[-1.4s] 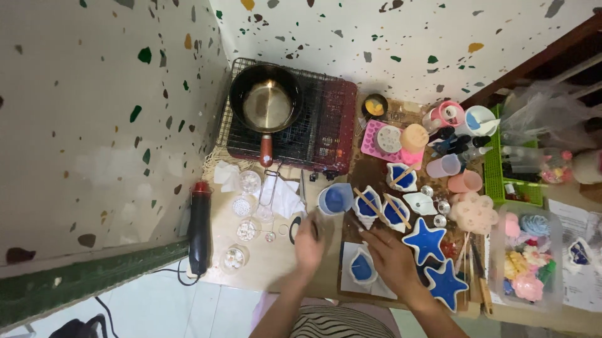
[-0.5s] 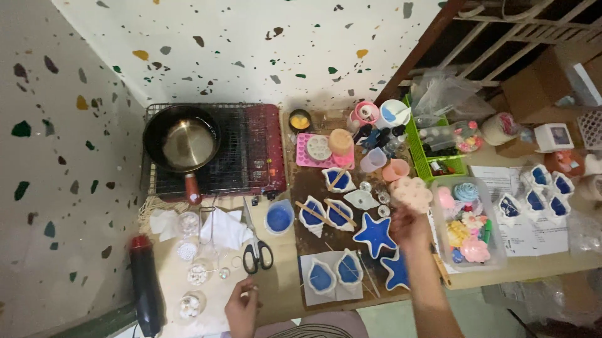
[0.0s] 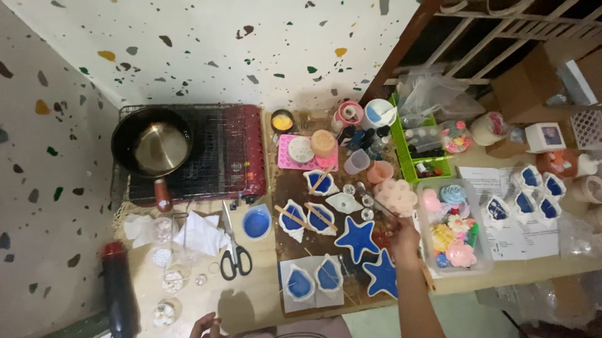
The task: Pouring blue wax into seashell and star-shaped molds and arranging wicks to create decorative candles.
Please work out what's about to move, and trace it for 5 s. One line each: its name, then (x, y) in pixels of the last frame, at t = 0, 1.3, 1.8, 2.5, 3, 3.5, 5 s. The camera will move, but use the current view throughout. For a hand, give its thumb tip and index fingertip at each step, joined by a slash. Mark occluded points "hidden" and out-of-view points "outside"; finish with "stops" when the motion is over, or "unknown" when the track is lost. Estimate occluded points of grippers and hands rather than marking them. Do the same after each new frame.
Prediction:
translucent plastic pitcher of blue wax: (256, 223) (256, 223) (256, 223) (256, 223) (256, 223) (253, 228) (246, 238)
white paper tissue: (205, 234) (205, 234) (193, 234) (238, 299) (257, 293) (256, 250) (253, 252)
long metal spoon: (383, 207) (369, 183) (356, 191) stops
left hand: (216, 318)/(213, 310) (218, 258)/(204, 255) (208, 245)/(204, 243) (217, 307)/(214, 292) (239, 293)/(235, 285) (234, 227)/(238, 219) (240, 256)/(233, 247)
right hand: (401, 215)/(397, 212) (403, 204)/(405, 200) (308, 260)/(308, 246) (242, 305)/(242, 284) (266, 287)/(271, 280) (259, 250)/(266, 250) (249, 256)/(259, 244)

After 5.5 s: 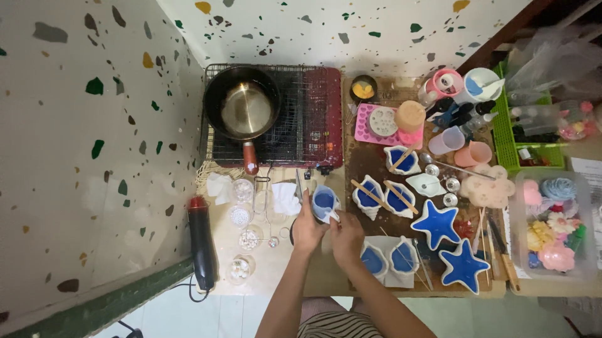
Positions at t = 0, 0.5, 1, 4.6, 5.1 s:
translucent plastic pitcher of blue wax: (325, 202) (326, 203) (376, 264) (413, 306) (409, 305)
white paper tissue: (332, 216) (337, 222) (394, 282) (439, 327) (435, 336)
left hand: (330, 223)/(304, 190) (326, 222)/(302, 188) (311, 261)/(296, 237) unknown
right hand: (331, 219)/(338, 213) (341, 226)/(344, 217) (397, 280)/(400, 269) outside/(441, 319) outside/(434, 320)

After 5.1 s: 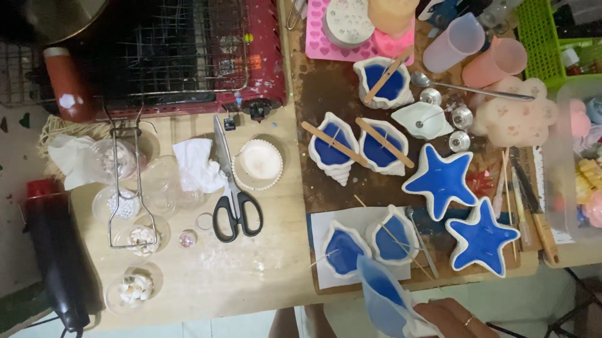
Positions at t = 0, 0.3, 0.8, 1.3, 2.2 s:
translucent plastic pitcher of blue wax: (386, 297) (391, 300) (401, 305) (399, 308) (395, 308)
white paper tissue: (421, 325) (429, 326) (441, 327) (436, 333) (433, 331)
white candle wick: (325, 256) (325, 256) (332, 258) (342, 265) (341, 271)

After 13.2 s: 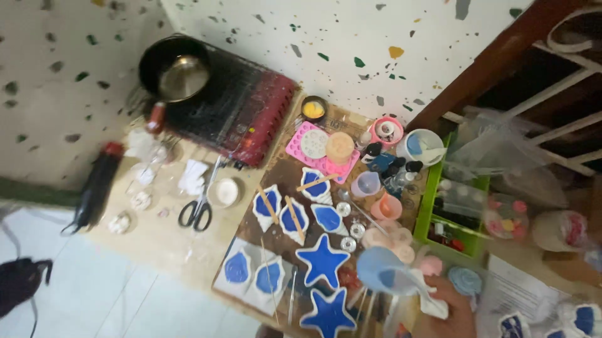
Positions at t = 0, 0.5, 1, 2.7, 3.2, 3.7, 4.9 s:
translucent plastic pitcher of blue wax: hidden hidden outside hidden (275, 259) (275, 165) (221, 202)
white paper tissue: hidden hidden outside hidden (311, 295) (296, 185) (239, 222)

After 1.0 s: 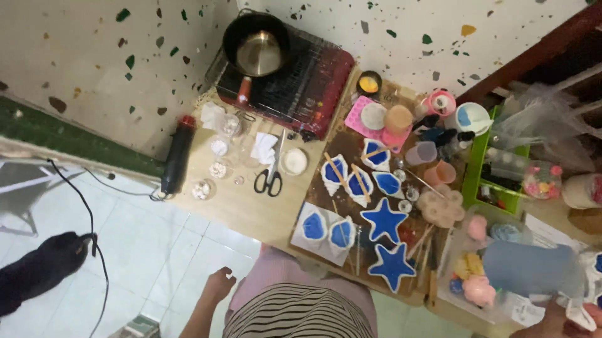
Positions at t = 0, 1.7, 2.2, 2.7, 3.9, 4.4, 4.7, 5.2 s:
translucent plastic pitcher of blue wax: (529, 268) hidden (355, 199) (341, 122) (288, 159) stops
white paper tissue: (578, 313) hidden (387, 229) (358, 141) (303, 177) (262, 189) (269, 189) (269, 189)
left hand: (236, 277)/(230, 271) (280, 232)/(295, 239) (245, 216)/(258, 221) (176, 237)/(191, 240) (176, 221)/(195, 222) (193, 218)/(209, 220) (250, 216)/(255, 217) (281, 218)/(282, 225)

